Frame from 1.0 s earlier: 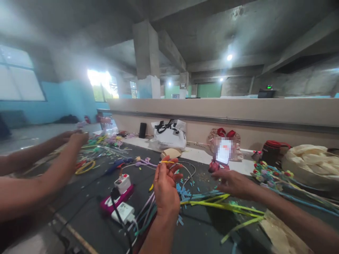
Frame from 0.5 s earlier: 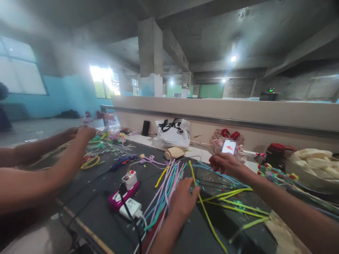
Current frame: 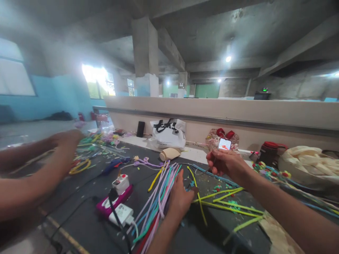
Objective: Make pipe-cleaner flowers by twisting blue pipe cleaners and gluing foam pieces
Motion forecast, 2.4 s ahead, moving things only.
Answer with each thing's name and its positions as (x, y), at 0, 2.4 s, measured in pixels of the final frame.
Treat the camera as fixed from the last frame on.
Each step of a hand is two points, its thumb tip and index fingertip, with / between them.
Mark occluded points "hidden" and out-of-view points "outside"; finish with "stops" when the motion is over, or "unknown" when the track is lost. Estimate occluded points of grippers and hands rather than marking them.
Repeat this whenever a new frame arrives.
bunch of long multicolored pipe cleaners: (158, 198) (157, 205)
right hand: (211, 152)/(209, 158) (121, 188)/(116, 186)

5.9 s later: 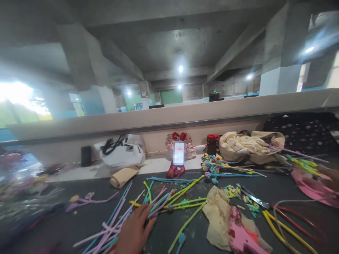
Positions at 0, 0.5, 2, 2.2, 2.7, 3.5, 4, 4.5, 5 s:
white charging cable with yellow tip: (295, 188) (289, 207) stops
bunch of long multicolored pipe cleaners: (114, 226) (100, 242) (105, 233) stops
blue pipe-cleaner flower: (181, 241) (181, 241) (171, 235) (166, 226) (174, 210) (171, 206) (179, 212) (186, 217) (187, 219)
left hand: (153, 218)/(153, 205) (143, 220)/(146, 207) outside outside (172, 236)/(172, 240) (171, 211)/(173, 219) (179, 222)/(179, 231) (183, 234)/(183, 241) (183, 230)/(185, 238)

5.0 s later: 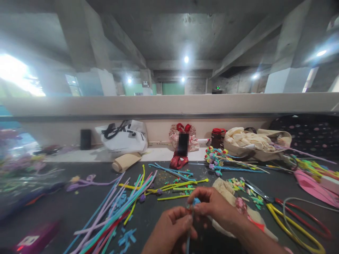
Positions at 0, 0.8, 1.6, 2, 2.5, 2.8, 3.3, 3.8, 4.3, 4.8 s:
blue pipe-cleaner flower: (194, 206) (191, 207) (190, 208) (188, 211) (190, 211) (189, 211) (191, 212) (191, 212) (183, 204) (183, 203)
left hand: (195, 216)/(194, 224) (191, 217)/(187, 223) (186, 216)/(186, 224) (186, 217)/(186, 225) (191, 214)/(187, 226) (191, 213)/(186, 223) (190, 216)/(188, 228) (191, 215)/(187, 225) (184, 206)/(184, 223) (184, 206)/(185, 216)
right hand: (193, 212)/(189, 205) (192, 211)/(186, 203) (191, 213)/(186, 204) (190, 209)/(186, 208) (194, 214)/(188, 204) (193, 212)/(188, 206) (192, 218)/(187, 209) (190, 218)/(188, 212) (189, 213)/(184, 209) (186, 209)/(184, 206)

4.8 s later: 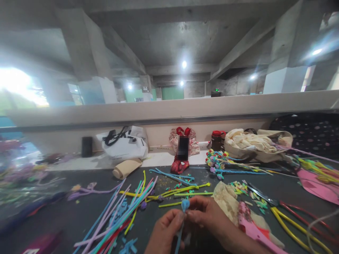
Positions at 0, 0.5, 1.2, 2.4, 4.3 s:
bunch of long multicolored pipe cleaners: (114, 217) (114, 217) (114, 217) (74, 250) (114, 244)
blue pipe-cleaner flower: (184, 210) (184, 207) (168, 203) (178, 216) (161, 205)
left hand: (185, 213)/(186, 223) (184, 214)/(187, 217) (171, 204)/(171, 205) (173, 234)/(177, 231) (155, 219)/(163, 221)
right hand: (187, 216)/(186, 213) (182, 229)/(182, 236) (206, 183)/(205, 189) (147, 208)/(137, 204) (145, 211)/(139, 214)

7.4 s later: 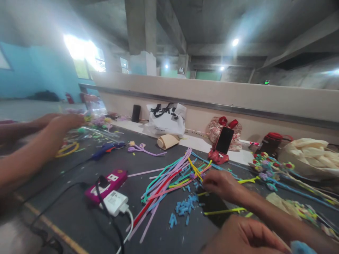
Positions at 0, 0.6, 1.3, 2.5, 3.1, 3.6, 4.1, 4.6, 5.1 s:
blue pipe-cleaner flower: (302, 248) (297, 248) (230, 195) (246, 211) (250, 213) (240, 207) (248, 212) (237, 204) (241, 207)
left hand: outside outside (233, 194)/(231, 201) (252, 215)/(242, 224) (259, 220)/(252, 230) (247, 210)/(242, 221) (259, 219)/(250, 229) (242, 207)/(240, 217) (244, 209)/(242, 222)
right hand: (205, 185)/(203, 187) (212, 204)/(206, 205) (248, 197)/(245, 199) (259, 223)/(254, 223) (261, 220)/(257, 227) (252, 213)/(249, 214) (259, 219)/(254, 220) (251, 211)/(244, 201) (252, 215)/(249, 216)

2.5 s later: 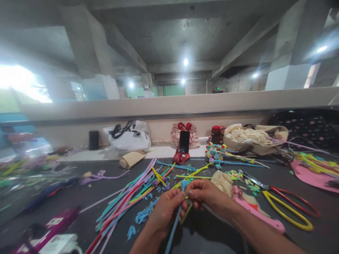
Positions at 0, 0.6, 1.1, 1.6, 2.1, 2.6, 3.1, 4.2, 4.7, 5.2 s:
blue pipe-cleaner flower: (183, 192) (184, 191) (181, 190) (184, 192) (179, 190) (182, 191) (182, 190) (219, 192) (222, 193) (211, 182)
pink hot glue gun: (248, 205) (248, 205) (248, 205) (248, 205) (248, 205) (248, 205) (248, 205) (249, 208) (284, 187) (272, 176)
left hand: (186, 192)/(184, 203) (188, 194)/(187, 204) (185, 191)/(184, 202) (188, 193)/(186, 204) (183, 190)/(182, 199) (185, 191)/(184, 202) (185, 191)/(184, 199) (228, 192)/(223, 198) (227, 196)/(225, 200) (214, 181)/(215, 190)
right hand: (189, 196)/(188, 199) (188, 193)/(190, 200) (187, 191)/(187, 193) (188, 193)/(190, 196) (187, 190)/(185, 185) (189, 193)/(187, 195) (188, 193)/(185, 196) (255, 215)/(251, 209) (285, 188)/(273, 189) (275, 174)/(256, 178)

